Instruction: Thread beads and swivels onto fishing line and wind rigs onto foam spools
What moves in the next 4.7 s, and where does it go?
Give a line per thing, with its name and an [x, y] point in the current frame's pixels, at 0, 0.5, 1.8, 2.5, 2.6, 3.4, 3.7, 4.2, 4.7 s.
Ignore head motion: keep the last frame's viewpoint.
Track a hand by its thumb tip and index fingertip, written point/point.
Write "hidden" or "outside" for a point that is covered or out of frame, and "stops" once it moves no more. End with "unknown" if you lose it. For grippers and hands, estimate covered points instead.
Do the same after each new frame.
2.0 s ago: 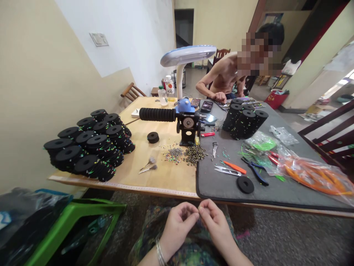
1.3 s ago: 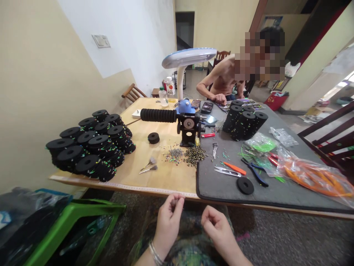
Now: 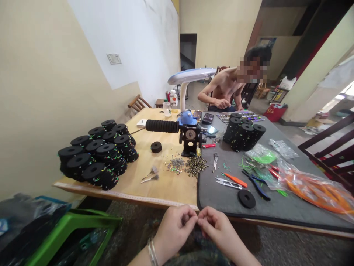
grey line-stopper bunch with white stem: [153, 178] [153, 178] [153, 178] [153, 178] [150, 177] [173, 205] [183, 222] [187, 229] [188, 228]
left hand: [197, 216]/[197, 224] [212, 170]/[216, 172] [172, 175]/[174, 175] [156, 169]/[158, 170] [149, 172]/[150, 173] [176, 204]/[176, 200] [189, 222]/[185, 224] [194, 225]/[191, 231] [193, 224]/[191, 227]
right hand: [195, 218]/[199, 224] [220, 205]/[220, 212] [209, 203]/[209, 210] [207, 201]/[208, 207] [207, 199]/[208, 206] [196, 210]/[197, 217] [191, 217]/[193, 224] stops

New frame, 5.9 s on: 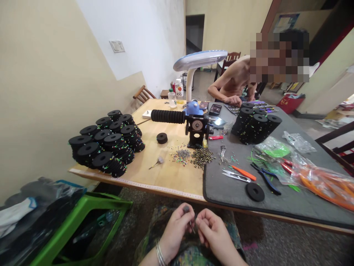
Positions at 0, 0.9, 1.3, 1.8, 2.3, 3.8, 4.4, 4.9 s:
grey line-stopper bunch with white stem: [188, 214] [189, 215] [190, 215] [190, 214] [187, 214] [183, 205] [180, 183] [178, 174]
left hand: [195, 212]/[193, 215] [196, 215]/[194, 218] [198, 216]/[195, 220] [196, 216]/[196, 221] [197, 212]/[199, 216] [198, 204]/[196, 213] [183, 182]/[185, 186] [180, 164]/[181, 164]
right hand: [195, 215]/[198, 224] [196, 213]/[198, 221] [196, 211]/[198, 217] [199, 209]/[202, 215] [197, 215]/[198, 218] [208, 207]/[204, 199] [206, 198]/[208, 205] [209, 192]/[208, 198]

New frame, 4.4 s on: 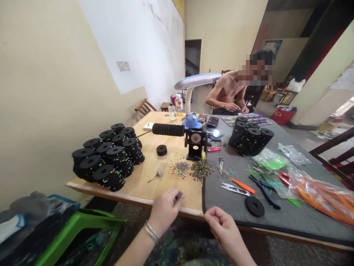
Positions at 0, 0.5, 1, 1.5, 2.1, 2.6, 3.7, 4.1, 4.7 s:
grey line-stopper bunch with white stem: [179, 197] [178, 188] stops
left hand: [182, 196]/[184, 200] [179, 177]/[180, 177] [184, 168]/[183, 170] [181, 166]/[182, 167] [184, 167]/[184, 166] [182, 166]/[184, 167] [200, 205]/[196, 203] stops
right hand: [205, 212]/[207, 221] [208, 207]/[207, 213] [209, 205]/[210, 213] [210, 206]/[210, 214] [209, 205]/[211, 214] [209, 205]/[211, 214] [201, 209]/[207, 220] stops

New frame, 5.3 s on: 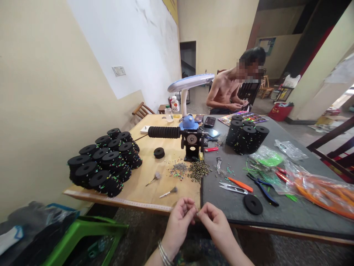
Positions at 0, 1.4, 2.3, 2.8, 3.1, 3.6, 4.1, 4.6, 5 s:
grey line-stopper bunch with white stem: [171, 192] [171, 192] [171, 192] [171, 192] [171, 192] [175, 192] [190, 219] [194, 222] [191, 221]
left hand: [197, 207]/[194, 204] [181, 196]/[177, 202] [182, 201]/[185, 209] [186, 221]/[188, 230] [188, 218]/[189, 228] [173, 193]/[175, 195] [197, 219]/[195, 221] [201, 222]/[199, 226] [201, 222]/[201, 221]
right hand: [199, 211]/[203, 220] [211, 212]/[210, 219] [227, 201]/[222, 194] [191, 228]/[187, 226] [195, 225]/[196, 234] [199, 211]/[202, 218] [197, 213]/[200, 221] stops

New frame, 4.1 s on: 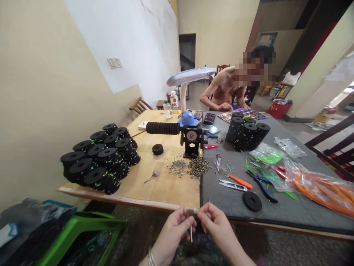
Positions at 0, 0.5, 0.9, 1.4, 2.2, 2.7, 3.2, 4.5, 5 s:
grey line-stopper bunch with white stem: [191, 218] [195, 221] [192, 220] [188, 218] [189, 217] [190, 219] [192, 219] [188, 219] [183, 208]
left hand: [196, 216]/[195, 218] [201, 220]/[199, 223] [201, 219]/[200, 218] [197, 214]/[195, 220] [199, 215]/[196, 220] [198, 219]/[197, 222] [199, 219]/[200, 223] [201, 219]/[200, 221] [193, 208]/[193, 207]
right hand: [197, 210]/[200, 218] [194, 212]/[199, 219] [196, 213]/[201, 220] [196, 219]/[202, 228] [196, 222]/[200, 229] [196, 218]/[201, 226] [196, 216]/[201, 222] [200, 213]/[202, 219] [198, 220]/[202, 227]

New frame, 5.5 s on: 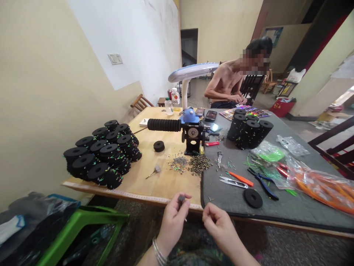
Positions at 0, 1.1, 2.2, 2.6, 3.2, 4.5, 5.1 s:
grey line-stopper bunch with white stem: [181, 202] [185, 207] [171, 186] stops
left hand: [189, 198]/[190, 198] [198, 205]/[197, 210] [175, 191]/[176, 180] [177, 188]/[177, 183] [169, 186]/[169, 184] [225, 161]/[227, 163] [202, 210]/[198, 211]
right hand: [204, 217]/[209, 222] [205, 205]/[202, 193] [204, 203]/[205, 208] [204, 201]/[207, 207] [204, 202]/[205, 208] [216, 201]/[216, 208] [208, 206]/[208, 213]

